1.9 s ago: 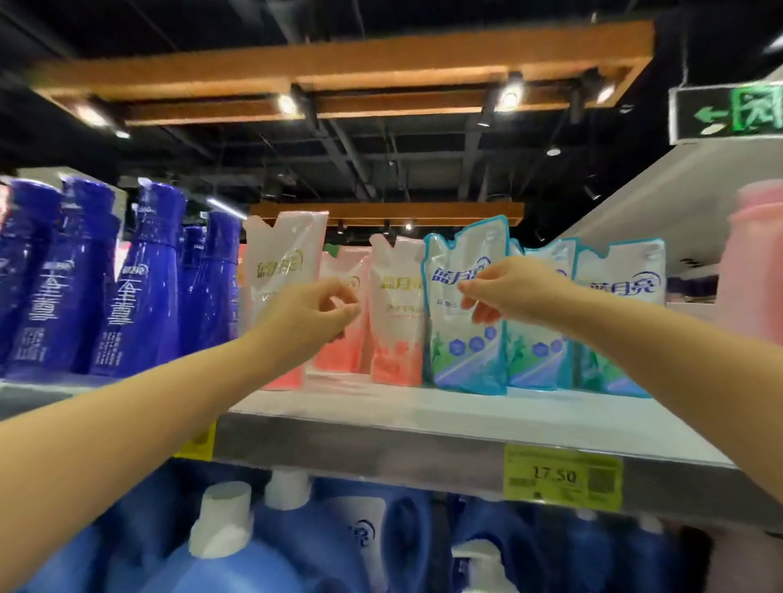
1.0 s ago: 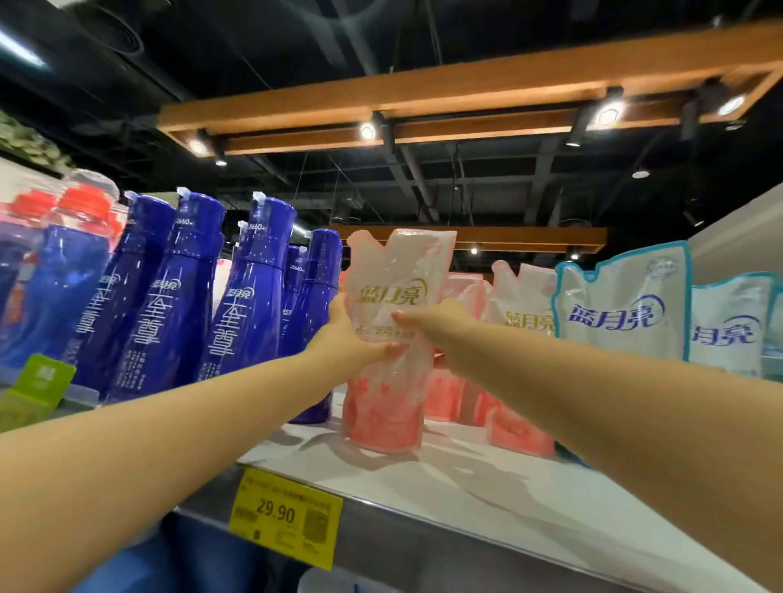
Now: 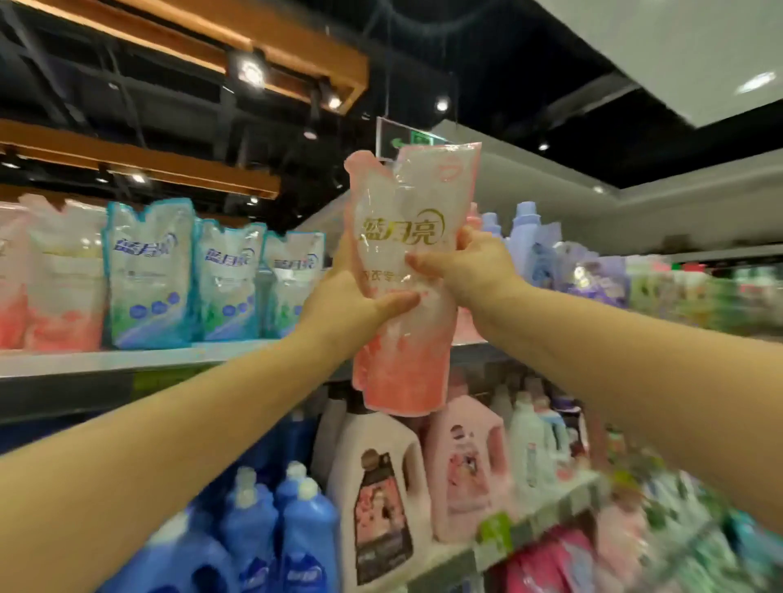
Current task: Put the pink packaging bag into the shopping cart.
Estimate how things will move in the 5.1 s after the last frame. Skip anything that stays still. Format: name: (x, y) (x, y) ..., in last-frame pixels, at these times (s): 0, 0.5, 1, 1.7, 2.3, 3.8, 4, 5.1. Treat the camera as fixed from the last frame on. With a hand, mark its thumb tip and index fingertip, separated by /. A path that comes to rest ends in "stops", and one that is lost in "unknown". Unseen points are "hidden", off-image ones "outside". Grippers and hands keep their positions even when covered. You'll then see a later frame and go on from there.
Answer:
pink detergent refill pouch: (410, 281) outside outside outside outside hidden hidden hidden
left hand: (421, 295)/(388, 228) outside outside outside outside (114, 319)/(133, 324) outside outside
right hand: (402, 257)/(410, 237) outside outside outside outside (137, 313)/(138, 316) (34, 272)/(35, 283) outside

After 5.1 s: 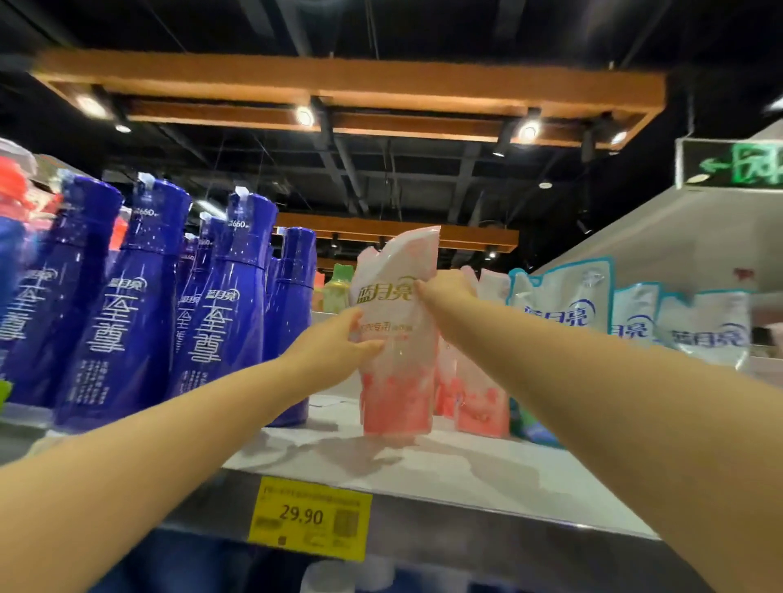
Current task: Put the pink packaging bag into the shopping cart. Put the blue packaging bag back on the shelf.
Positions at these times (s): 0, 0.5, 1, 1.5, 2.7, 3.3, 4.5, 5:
pink detergent refill pouch: (398, 333) outside hidden hidden hidden hidden hidden hidden
left hand: (386, 336)/(374, 308) outside unknown
right hand: (426, 283)/(426, 287) outside unknown

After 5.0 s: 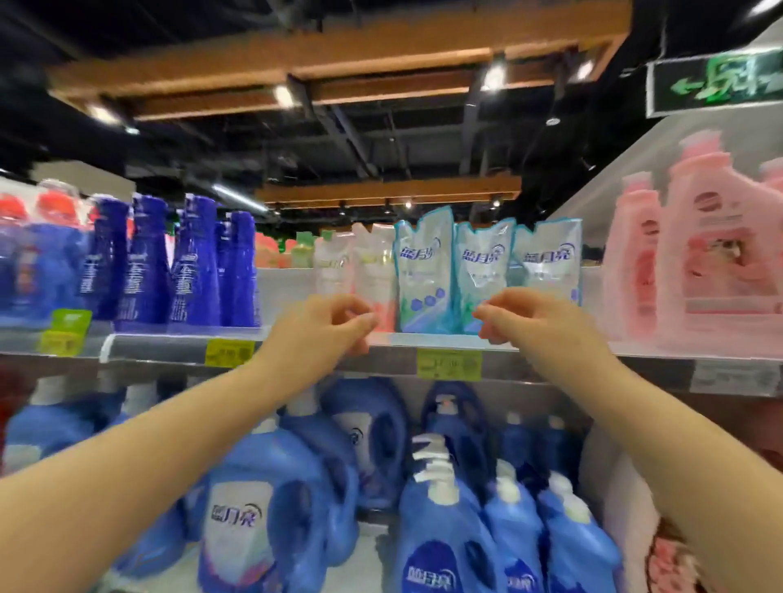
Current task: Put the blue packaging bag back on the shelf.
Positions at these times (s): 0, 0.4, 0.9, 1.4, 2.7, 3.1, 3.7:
blue-edged detergent refill pouch: (426, 271) (426, 271) (424, 280) (439, 277) (551, 277) stops
left hand: (379, 313)/(381, 326) (368, 282)/(361, 273) (413, 281)/(402, 261) (424, 280)/(416, 269) (542, 317)/(534, 318) (539, 316)/(521, 320) (550, 319)/(524, 320)
right hand: (474, 309)/(472, 325) (429, 254)/(446, 236) (420, 272)/(431, 276) (437, 266)/(450, 263) (553, 307)/(576, 307) unknown

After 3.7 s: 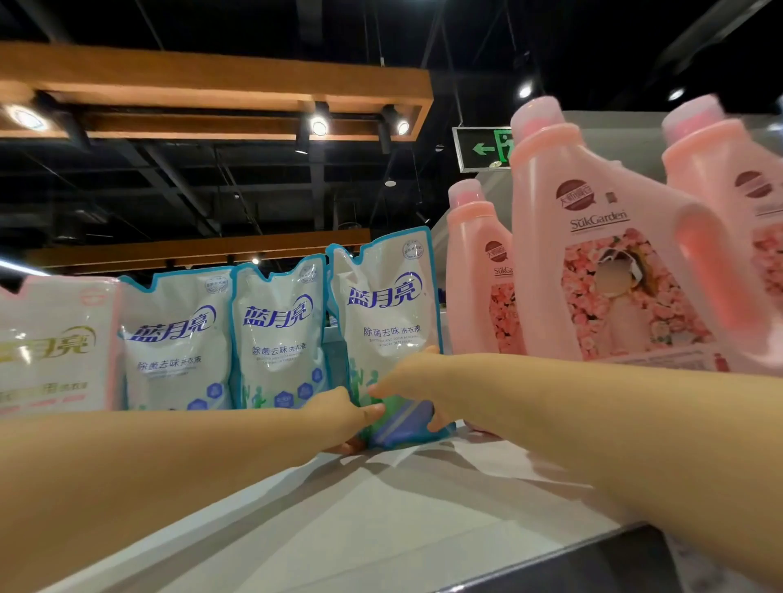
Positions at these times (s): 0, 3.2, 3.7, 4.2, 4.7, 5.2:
blue-edged detergent refill pouch: (391, 339) (388, 303) stops
pink detergent refill pouch: (55, 373) hidden outside outside outside outside

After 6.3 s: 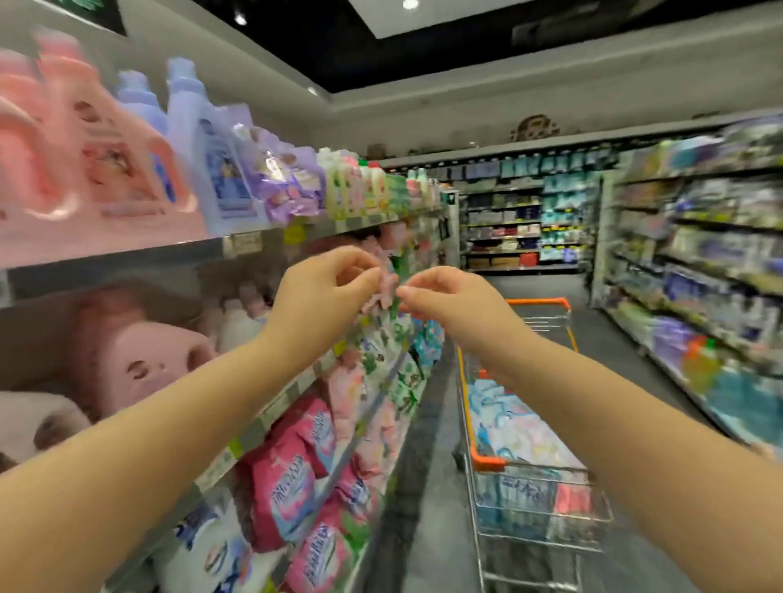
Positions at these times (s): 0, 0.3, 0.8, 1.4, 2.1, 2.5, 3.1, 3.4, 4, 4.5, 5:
blue-edged detergent refill pouch: (526, 499) (526, 499) (526, 499) (526, 501) (524, 405) (515, 322) (371, 273) (98, 234) outside outside outside
left hand: (382, 268)/(388, 279) (503, 316)/(506, 316) (513, 376)/(511, 371) (517, 470)/(522, 469) (513, 368)/(509, 379) (495, 287)/(494, 290) (323, 182)/(325, 181) outside outside unknown
right hand: (390, 287)/(396, 294) (530, 329)/(533, 331) (548, 392)/(550, 394) (539, 484)/(541, 487) (533, 372)/(540, 378) (528, 279)/(536, 283) (376, 178)/(389, 179) (102, 59)/(131, 82) outside outside outside

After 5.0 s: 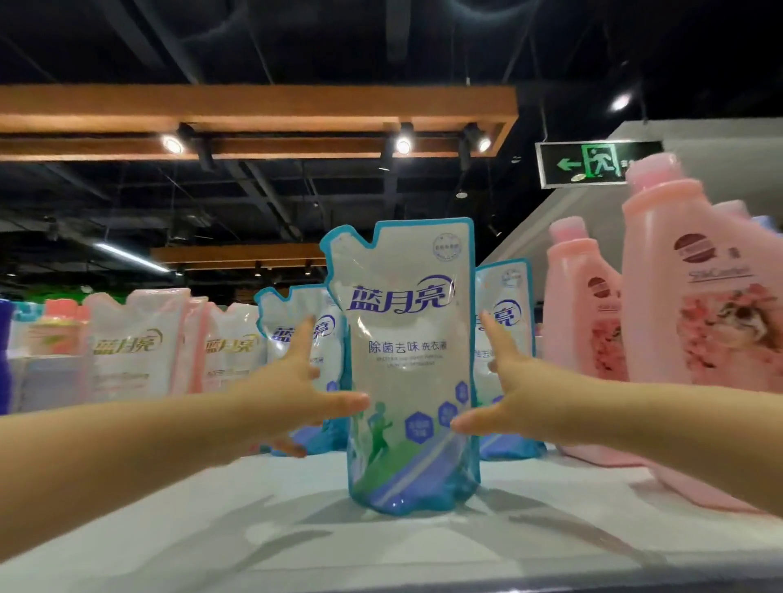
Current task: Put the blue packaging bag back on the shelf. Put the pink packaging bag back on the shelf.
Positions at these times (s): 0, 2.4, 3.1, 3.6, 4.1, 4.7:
blue-edged detergent refill pouch: (407, 369) (388, 365) (389, 365) (380, 367) (380, 367) hidden
left hand: (372, 398)/(314, 306) (381, 404)/(355, 418) (375, 424)/(360, 428) (357, 384)/(349, 397) (407, 342)/(422, 357) unknown

